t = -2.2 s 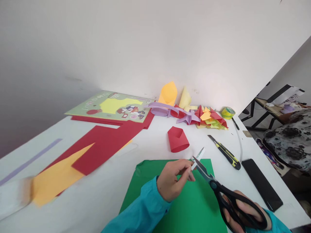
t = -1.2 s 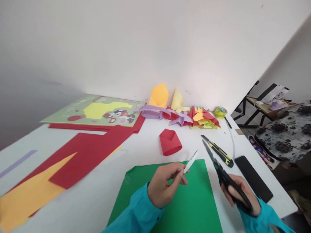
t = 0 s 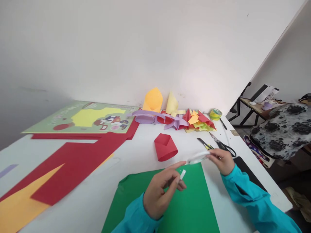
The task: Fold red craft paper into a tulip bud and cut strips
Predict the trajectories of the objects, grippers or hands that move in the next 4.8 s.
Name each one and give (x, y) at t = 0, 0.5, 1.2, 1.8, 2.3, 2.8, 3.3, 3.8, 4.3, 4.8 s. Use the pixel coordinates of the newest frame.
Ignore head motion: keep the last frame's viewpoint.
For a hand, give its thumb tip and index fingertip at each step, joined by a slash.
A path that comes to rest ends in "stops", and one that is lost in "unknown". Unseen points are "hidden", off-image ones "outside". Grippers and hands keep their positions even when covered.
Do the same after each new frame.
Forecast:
thin white tape roll: (198, 157) (220, 137) stops
small white tape piece: (183, 174) (179, 168) (182, 152) hidden hidden hidden hidden hidden (171, 161) (171, 163)
folded red paper tulip bud: (165, 148) (165, 148) (165, 148) (165, 145) (174, 153) (176, 155) (176, 154) (175, 154) (172, 153) (172, 154)
left hand: (181, 178)/(184, 190) (179, 169)/(182, 172) (170, 160)/(176, 169) (164, 154)/(168, 151) (169, 159)/(172, 160) (171, 160)/(174, 160) (168, 159)/(168, 159) (171, 162)/(171, 163) (167, 160)/(166, 159) (169, 160)/(168, 160)
right hand: (208, 154)/(206, 153) (215, 145)/(215, 141) (186, 151)/(182, 152) (177, 151)/(178, 138) (178, 154)/(181, 137) (173, 161)/(178, 141) (173, 160)/(178, 139) (173, 160)/(176, 140) (172, 159)/(174, 162) (171, 162)/(175, 168)

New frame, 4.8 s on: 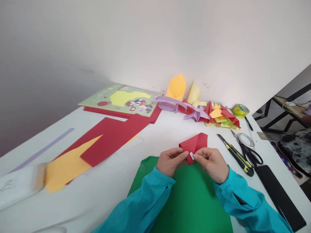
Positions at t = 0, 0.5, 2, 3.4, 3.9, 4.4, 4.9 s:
right hand: (192, 155)/(195, 161) (191, 154)/(194, 162) (191, 156)/(193, 163) (191, 157)/(192, 155) (190, 158)/(195, 162) (189, 160)/(195, 164) (189, 161)/(194, 165)

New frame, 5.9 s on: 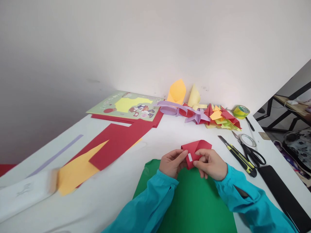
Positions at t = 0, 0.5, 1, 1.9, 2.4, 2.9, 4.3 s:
small white tape piece: (190, 157) (190, 156) (190, 155) hidden hidden hidden (172, 135)
folded red paper tulip bud: (196, 151) (196, 151) (193, 149) (184, 142) (185, 143) (185, 144) (170, 133)
wide red paper strip: (119, 143) (119, 143) (119, 143) (119, 143) (119, 143) (119, 143) (125, 137)
left hand: (189, 151)/(186, 153) (192, 158)/(188, 157) (189, 151)/(186, 152) (192, 159)/(192, 161) (192, 159)/(192, 160) (192, 160)/(192, 161) (117, 142)/(115, 140)
right hand: (190, 163)/(192, 159) (188, 164)/(195, 167) (195, 153)/(194, 152) (196, 156)/(192, 156) (196, 156)/(192, 158) (196, 156)/(193, 159) (196, 154)/(193, 154)

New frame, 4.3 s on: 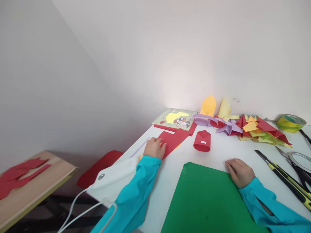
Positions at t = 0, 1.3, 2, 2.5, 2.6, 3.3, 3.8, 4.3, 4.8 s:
wide red paper strip: (173, 140) (219, 166) (218, 181) (222, 176) (223, 174) (230, 178) (226, 181) stops
left hand: (168, 143)/(166, 142) (206, 183)/(205, 185) (199, 194)/(202, 196) (198, 184)/(207, 179) (214, 200)/(223, 194) (215, 190)/(220, 187) (222, 200)/(220, 192) (221, 196)/(219, 193) (221, 192)/(222, 188)
right hand: (227, 163)/(225, 164) (234, 174)/(249, 158) (246, 200)/(241, 199) (236, 208)/(240, 220) (231, 211)/(234, 222) (240, 202)/(234, 188) (240, 207)/(236, 191) (239, 203)/(237, 192) (241, 200)/(238, 193)

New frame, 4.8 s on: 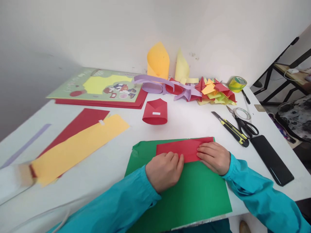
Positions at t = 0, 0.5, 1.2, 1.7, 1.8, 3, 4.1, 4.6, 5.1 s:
left hand: (179, 162)/(182, 157) (162, 159)/(165, 162) (158, 157)/(154, 163) (188, 181)/(189, 164) (198, 180)/(190, 157) (190, 180)/(188, 156) (189, 177)/(187, 158) (193, 178)/(189, 156) (194, 178)/(191, 156)
right hand: (199, 161)/(196, 156) (207, 149)/(208, 153) (204, 147)/(210, 150) (203, 148)/(209, 151) (203, 147)/(210, 151) (204, 148)/(210, 151) (207, 147)/(216, 152) (208, 147)/(217, 151) (205, 153)/(198, 151)

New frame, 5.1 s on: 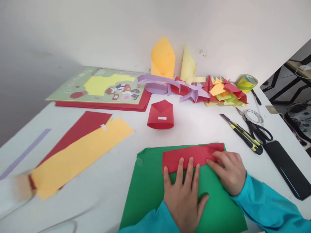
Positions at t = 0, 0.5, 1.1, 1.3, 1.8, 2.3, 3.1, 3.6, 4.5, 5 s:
wide red paper strip: (193, 157) (193, 157) (195, 157) (194, 157) (194, 157) (193, 151) (192, 151) (191, 151) (191, 150) (188, 144)
left hand: (204, 190)/(200, 165) (205, 189)/(198, 164) (201, 190)/(193, 165) (200, 189)/(192, 165) (202, 190)/(185, 164) (200, 186)/(189, 160) (196, 183)/(187, 158) (192, 181)/(187, 158) (192, 180)/(187, 158) (194, 175)/(189, 153)
right hand: (216, 162)/(208, 159) (209, 171)/(200, 162) (209, 173)/(201, 163) (209, 173)/(201, 163) (209, 170)/(201, 162) (203, 166)/(198, 157) (194, 176)/(191, 157) (205, 165)/(204, 156) (218, 157)/(219, 156) (193, 166)/(191, 153)

